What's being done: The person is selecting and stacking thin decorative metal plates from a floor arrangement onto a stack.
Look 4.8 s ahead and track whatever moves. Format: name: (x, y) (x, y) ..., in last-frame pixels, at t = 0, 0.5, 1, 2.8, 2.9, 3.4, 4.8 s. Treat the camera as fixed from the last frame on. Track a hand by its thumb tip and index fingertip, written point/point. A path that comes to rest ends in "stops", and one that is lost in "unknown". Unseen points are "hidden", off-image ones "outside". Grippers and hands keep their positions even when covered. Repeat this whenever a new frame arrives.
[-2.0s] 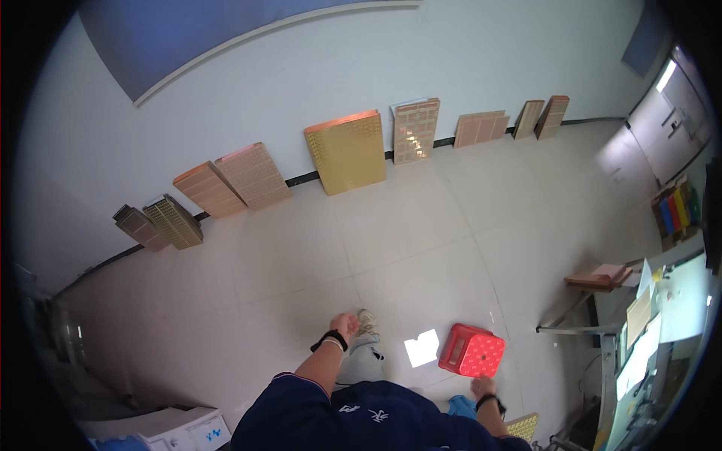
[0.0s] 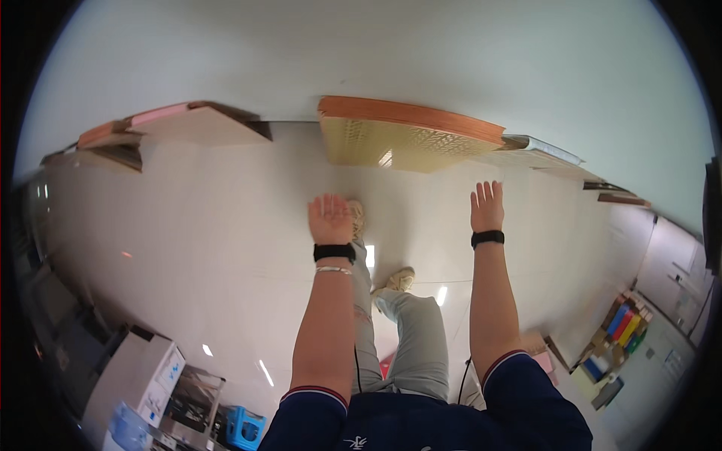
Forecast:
bundle of gold patterned metal plates: (400, 140) (406, 138) (403, 179) (418, 313) (423, 317) (419, 317) outside
left hand: (309, 199)/(318, 193) (333, 116)/(320, 112) (312, 173)/(303, 168) (383, 267)/(365, 270) (389, 269)/(372, 271) (383, 240)/(366, 237) (407, 424)/(395, 423)
right hand: (501, 185)/(493, 182) (492, 139)/(489, 145) (503, 195)/(489, 190) (399, 346)/(387, 350) (395, 347)/(386, 348) (396, 344)/(384, 344) outside

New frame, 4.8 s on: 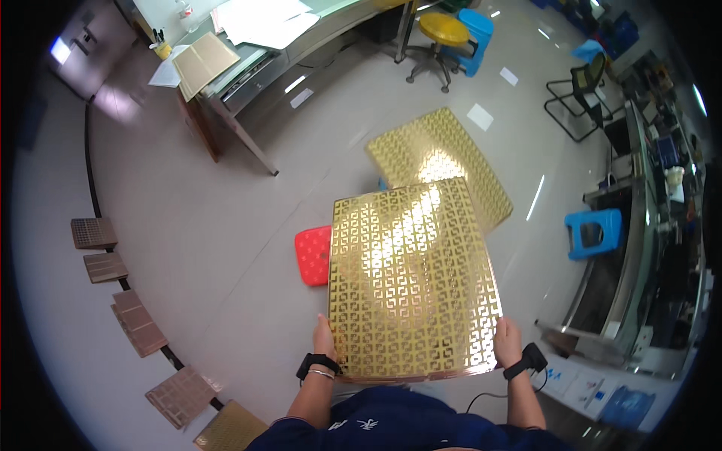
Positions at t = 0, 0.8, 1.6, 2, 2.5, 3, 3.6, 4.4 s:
bundle of gold patterned metal plates: (411, 280) (461, 135) (445, 155) (428, 179) stops
left hand: (319, 315)/(338, 318) (402, 248)/(407, 257) (418, 255)/(415, 267) (395, 289)/(401, 289) (372, 375)/(376, 368) (363, 402)/(363, 396) (338, 442)/(336, 434) outside
right hand: (502, 316)/(498, 324) (514, 195)/(513, 205) (542, 184)/(541, 179) (508, 250)/(506, 249) (432, 214)/(429, 215) (361, 279)/(363, 279) (245, 374)/(249, 372) (204, 427)/(207, 424)

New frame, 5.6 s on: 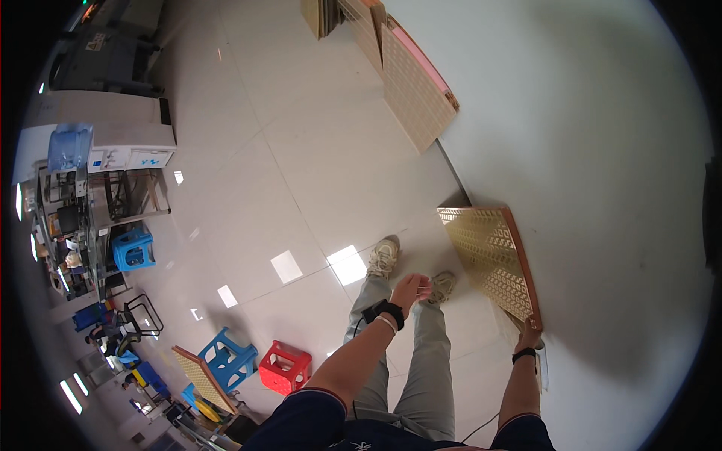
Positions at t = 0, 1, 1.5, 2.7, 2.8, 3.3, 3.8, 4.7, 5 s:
bundle of gold patterned metal plates: (494, 258) (497, 264) (492, 264) (433, 276) (433, 275) (403, 292) (347, 314) (348, 293) (351, 287)
left hand: (418, 275)/(427, 279) (472, 282)/(475, 285) (513, 285)/(489, 265) (408, 233)/(403, 242) (404, 235)/(399, 242) (397, 256)/(390, 260) (383, 331)/(370, 324) (389, 339)/(380, 330) (405, 332)/(397, 313)
right hand: (527, 320)/(535, 320) (521, 330)/(527, 327) (506, 338)/(511, 337) (446, 339)/(431, 344) (443, 339)/(426, 342) (389, 351)/(377, 350) (298, 345)/(290, 335) (295, 323)/(285, 307) (297, 329)/(287, 312)

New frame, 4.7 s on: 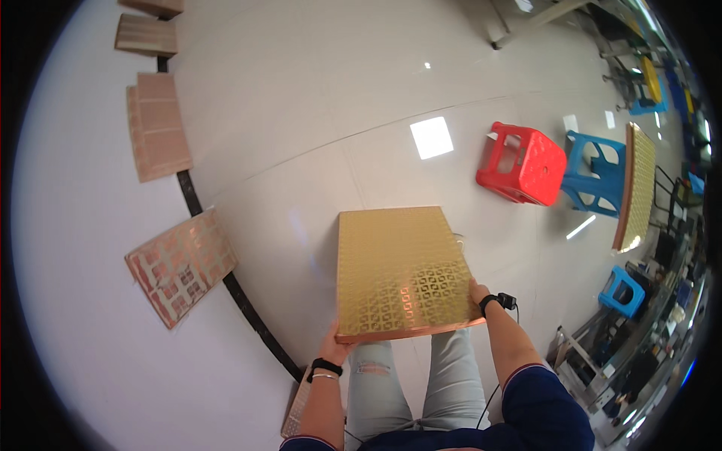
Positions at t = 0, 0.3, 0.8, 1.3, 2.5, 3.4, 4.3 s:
bundle of gold patterned metal plates: (402, 271) (399, 275) (404, 281) (510, 298) (632, 192) (618, 192) (641, 188)
left hand: (332, 322)/(345, 320) (323, 289)/(333, 299) (325, 297)/(335, 303) (375, 347)/(387, 344) (621, 203)/(616, 209) (602, 223)/(595, 232) (656, 174)/(651, 182)
right hand: (469, 278)/(473, 290) (467, 278)/(471, 293) (467, 293)/(463, 309) (540, 333)/(522, 339) (646, 242)/(638, 249) (640, 268)/(641, 265) (655, 284)/(648, 286)

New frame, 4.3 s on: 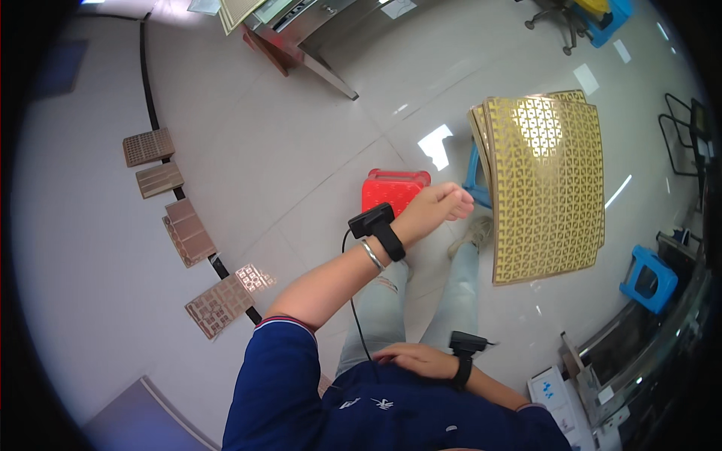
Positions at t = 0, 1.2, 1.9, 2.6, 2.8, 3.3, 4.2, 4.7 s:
left hand: (459, 193)/(467, 204) (332, 311)/(335, 307) (195, 236)/(200, 238) (205, 263)/(205, 285) (205, 269)/(203, 292) (187, 271)/(181, 280) (352, 170)/(363, 167) (402, 147)/(408, 150)
right hand: (395, 362)/(380, 358) (446, 348)/(443, 345) (323, 365)/(318, 363) (339, 380)/(332, 378) (342, 383)/(336, 381) (354, 380)/(347, 379) (401, 208)/(419, 196) (396, 215)/(400, 199)

